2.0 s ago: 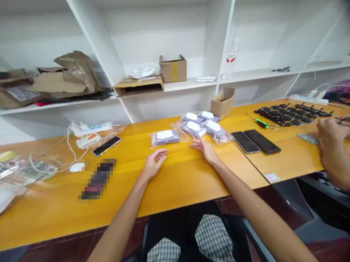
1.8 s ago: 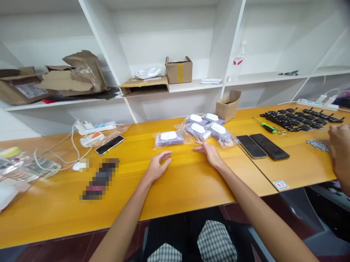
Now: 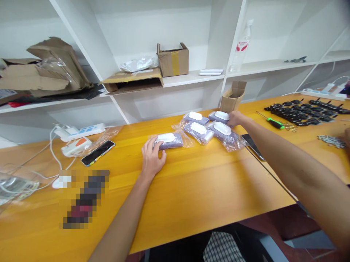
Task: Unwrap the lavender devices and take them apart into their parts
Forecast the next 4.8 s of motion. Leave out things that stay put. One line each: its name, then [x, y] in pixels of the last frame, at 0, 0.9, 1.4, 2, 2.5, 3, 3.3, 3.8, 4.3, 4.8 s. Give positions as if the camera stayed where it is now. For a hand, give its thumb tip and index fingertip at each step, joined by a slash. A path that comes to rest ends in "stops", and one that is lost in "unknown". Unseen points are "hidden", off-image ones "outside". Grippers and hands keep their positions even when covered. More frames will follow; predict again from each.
lavender device body with white oval panel: [216, 130] [222, 178] [193, 164] [192, 165] stops
clear pinkish plastic cap: hidden [198, 175] [174, 166] [172, 168] [172, 168] [172, 171] stops
left hand: [163, 151]/[164, 143] [173, 195]/[174, 182] [176, 177]/[170, 163] [176, 179]/[172, 156] [177, 179]/[174, 158] [180, 181]/[176, 159] stops

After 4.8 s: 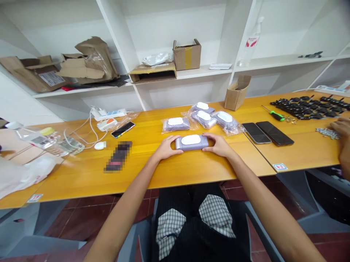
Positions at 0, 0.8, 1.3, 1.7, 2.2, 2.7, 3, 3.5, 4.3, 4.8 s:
lavender device body with white oval panel: [194, 142] [197, 148] [198, 148] [200, 147] [199, 146] [199, 147] [199, 147] [197, 145] stops
clear pinkish plastic cap: [178, 143] [180, 148] [179, 148] [167, 144] [153, 145] [153, 144] stops
left hand: [183, 152]/[182, 136] [185, 159]/[185, 141] [183, 158]/[183, 141] [172, 151]/[170, 133] [157, 151]/[151, 137] [157, 150]/[151, 138] [155, 148]/[149, 137] [171, 156]/[174, 148] stops
right hand: [202, 149]/[201, 135] [204, 157]/[201, 139] [204, 156]/[203, 139] [205, 154]/[204, 138] [205, 155]/[205, 138] [205, 155]/[204, 138] [205, 155]/[204, 138] [204, 153]/[202, 138] [213, 152]/[214, 142] [212, 153]/[213, 142]

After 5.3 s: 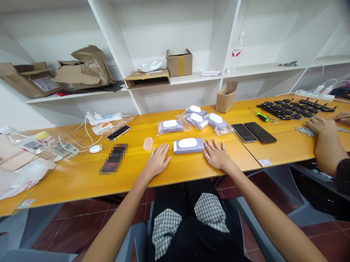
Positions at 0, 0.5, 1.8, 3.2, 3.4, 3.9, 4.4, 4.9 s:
left hand: [169, 157]/[169, 146] [178, 153]/[175, 139] [178, 151]/[176, 135] [175, 154]/[176, 139] stops
right hand: [204, 152]/[203, 143] [195, 147]/[195, 135] [196, 137]/[194, 131] [194, 151]/[192, 135] stops

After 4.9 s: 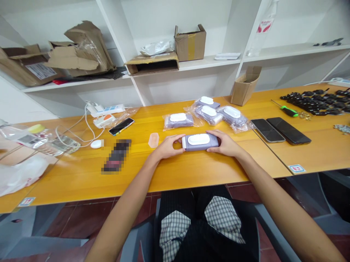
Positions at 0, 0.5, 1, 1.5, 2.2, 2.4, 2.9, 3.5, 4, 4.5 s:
left hand: [184, 150]/[186, 135] [184, 149]/[187, 137] [181, 148]/[183, 144] [184, 148]/[186, 137] [184, 150]/[187, 134] [183, 150]/[187, 134] [184, 149]/[187, 135] stops

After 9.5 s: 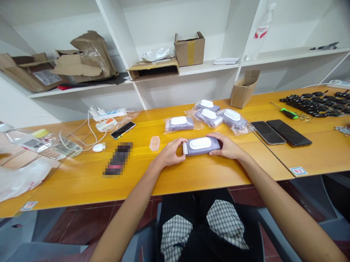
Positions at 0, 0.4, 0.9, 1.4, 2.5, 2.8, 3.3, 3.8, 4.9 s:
lavender device body with white oval panel: [203, 145] [203, 146] [203, 145] [203, 145] [203, 144] [203, 143] [203, 143] [203, 139] [202, 137]
small white roller head: [185, 148] [185, 148] [185, 148] [184, 148] [173, 143] [166, 143] [162, 143] [159, 143] [159, 143]
left hand: [183, 155]/[188, 143] [184, 155]/[188, 143] [183, 154]/[188, 143] [182, 154]/[186, 144] [171, 148]/[176, 137] [165, 149]/[170, 137] [164, 147]/[172, 143] [161, 151]/[159, 140] [182, 161]/[181, 149]
right hand: [208, 154]/[205, 136] [208, 154]/[205, 136] [208, 154]/[205, 136] [208, 153]/[205, 136] [208, 152]/[206, 135] [208, 152]/[206, 135] [209, 150]/[207, 133] [207, 146]/[209, 131] [216, 156]/[218, 142]

